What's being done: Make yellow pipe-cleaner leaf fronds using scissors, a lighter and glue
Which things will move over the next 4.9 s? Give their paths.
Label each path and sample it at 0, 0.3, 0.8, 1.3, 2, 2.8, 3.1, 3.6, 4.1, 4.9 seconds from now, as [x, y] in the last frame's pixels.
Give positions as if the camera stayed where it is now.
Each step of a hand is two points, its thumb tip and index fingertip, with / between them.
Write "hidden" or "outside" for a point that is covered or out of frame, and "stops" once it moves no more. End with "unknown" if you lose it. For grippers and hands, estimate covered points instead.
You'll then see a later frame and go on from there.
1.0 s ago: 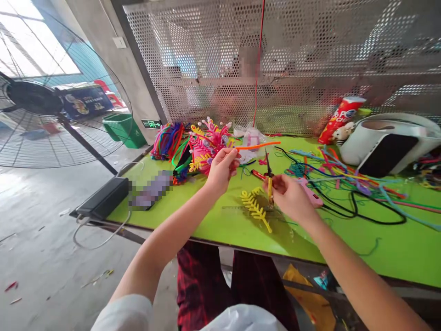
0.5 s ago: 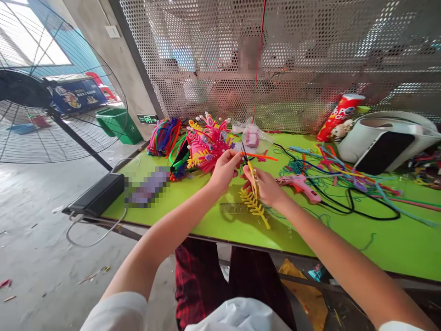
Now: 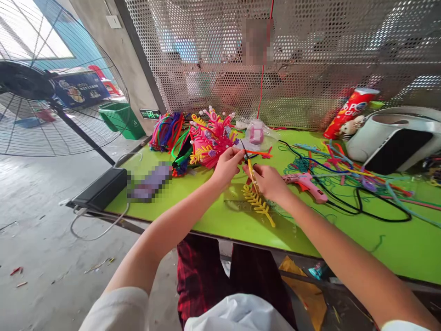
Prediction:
red and yellow handled scissors: [252, 172] [256, 171] [300, 211] stops
long orange pipe cleaner: [257, 154] [257, 154] [263, 170] [264, 170] [264, 170] [277, 175] [258, 162] [246, 159] stops
pink hot glue gun: [306, 184] [306, 184] [306, 184] [306, 184] [303, 184] [330, 174] [344, 170] [329, 178] [319, 175] [306, 188]
left hand: [244, 151]/[241, 157] [241, 150]/[239, 155] [261, 159]/[257, 166] [261, 163]/[258, 170] [259, 163]/[257, 167] [283, 173]/[282, 172] [263, 155]/[264, 156] [260, 174]/[256, 173] [263, 179]/[257, 179] [259, 188]/[259, 186]
right hand: [240, 166]/[250, 180] [241, 167]/[251, 180] [289, 191]/[292, 186] [263, 167]/[261, 161] [287, 175]/[300, 176] unknown

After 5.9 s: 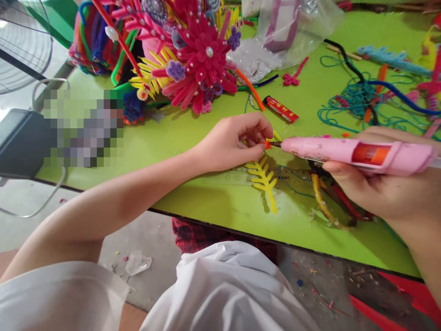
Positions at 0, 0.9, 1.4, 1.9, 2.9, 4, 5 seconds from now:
small orange pipe-cleaner piece: [267, 144] [267, 145] [268, 142] [273, 142] [273, 146] [224, 151] [225, 156]
yellow pipe-cleaner leaf frond: [263, 179] [263, 179] [263, 179] [262, 180] [265, 181] [241, 158] [247, 157]
pink hot glue gun: [362, 155] [352, 159] [362, 157] [378, 155] hidden [337, 152] [337, 152]
left hand: [263, 151]/[269, 142] [261, 152]/[270, 139] [266, 147]/[270, 134] [272, 148]/[278, 121] [267, 148]/[279, 129] [225, 144]/[223, 154] [225, 156]/[229, 154]
right hand: [320, 163]/[349, 167] [315, 170]/[360, 176] [324, 164]/[357, 160] [340, 157]/[350, 149] [287, 155]/[279, 157] [230, 151]/[231, 154] [228, 154]/[243, 154]

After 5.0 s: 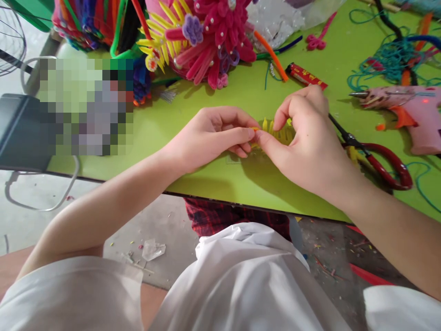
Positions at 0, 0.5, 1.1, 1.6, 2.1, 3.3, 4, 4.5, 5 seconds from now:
small orange pipe-cleaner piece: [255, 131] [259, 119] [262, 128] [267, 131] [272, 133] hidden [263, 131] [258, 127] [259, 129]
yellow pipe-cleaner leaf frond: [278, 131] [288, 121] [297, 136] [286, 149] [278, 141] [272, 113] [284, 147] [286, 135] [286, 137]
left hand: [257, 131]/[258, 130] [246, 93]/[237, 66] [270, 140]/[248, 112] [272, 133]/[256, 124] [262, 135]/[254, 93] [265, 111]/[252, 133] [268, 128]/[257, 140] [257, 122]/[252, 133] [260, 126]/[255, 135]
right hand: [258, 129]/[276, 128] [266, 126]/[275, 126] [277, 135]/[275, 138] [273, 144]/[286, 157] [290, 147]/[291, 153] [280, 135]/[263, 119] [269, 130]/[271, 135] [368, 62]/[326, 104] [286, 110]/[284, 96]

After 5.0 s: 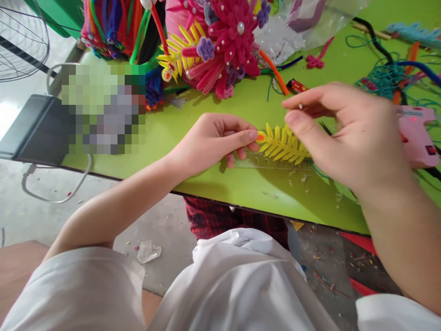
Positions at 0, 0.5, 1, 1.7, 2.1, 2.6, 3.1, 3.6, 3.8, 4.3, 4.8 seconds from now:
small orange pipe-cleaner piece: [260, 137] [261, 138] [261, 139] [272, 129] [280, 121] [335, 129] [325, 121] [316, 138] [323, 129] [335, 129] [333, 139]
yellow pipe-cleaner leaf frond: [284, 145] [283, 158] [289, 151] [286, 154] [304, 124] [390, 119] [366, 125] [354, 183] [340, 179] [327, 173] [334, 187]
left hand: [261, 134]/[257, 142] [263, 140]/[257, 146] [263, 142]/[254, 142] [277, 147]/[257, 151] [266, 153]/[269, 120] [387, 140]/[346, 140] [363, 122]/[324, 135] [325, 141]/[312, 150] [337, 131]/[317, 144] [335, 138]/[327, 134] [345, 147]/[323, 143]
right hand: [284, 122]/[283, 110] [255, 141]/[267, 145] [342, 77]/[301, 101] [277, 135]/[297, 143] [299, 131]/[290, 131] [364, 126]/[364, 138] [349, 139]/[361, 109] [328, 146]/[333, 135] [327, 142]/[325, 124] [321, 148]/[331, 140] [327, 144]/[331, 150]

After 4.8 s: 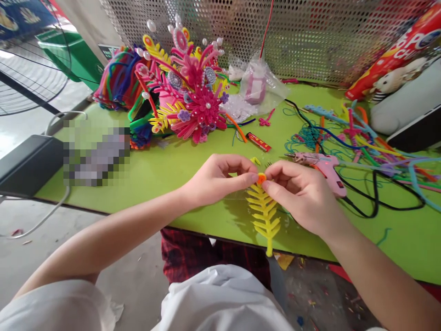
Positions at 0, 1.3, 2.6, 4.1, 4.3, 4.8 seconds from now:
small orange pipe-cleaner piece: [261, 178] [265, 175] hidden hidden hidden [238, 172]
yellow pipe-cleaner leaf frond: [265, 212] [258, 207] [255, 209] [238, 194] [234, 197] [235, 197]
left hand: [264, 184]/[257, 180] [266, 178]/[256, 181] [258, 182]/[257, 183] [255, 171]/[244, 176] [256, 174]/[240, 176] [240, 167]/[242, 158]
right hand: [258, 181]/[263, 186] [255, 182]/[266, 184] [264, 182]/[269, 189] [358, 127]/[353, 127] [367, 133]/[361, 137] [323, 121]/[322, 121]

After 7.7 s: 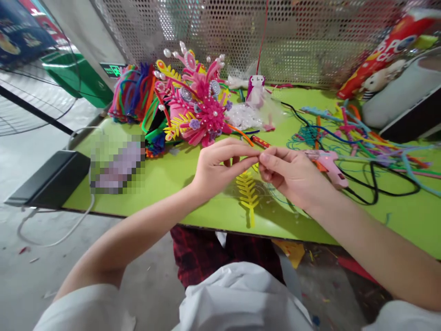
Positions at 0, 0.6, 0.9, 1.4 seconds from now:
pink hot glue gun: [327, 165] [327, 165] [323, 163] [346, 129]
tiny clear bead: [260, 158] [256, 161] [257, 165] [252, 154]
left hand: [257, 161]/[262, 158] [259, 167]/[256, 162] [258, 173]/[255, 166] [255, 155]/[250, 154]
right hand: [258, 159]/[262, 160] [303, 159]/[319, 167] [319, 168]/[331, 180] [324, 157]/[336, 165]

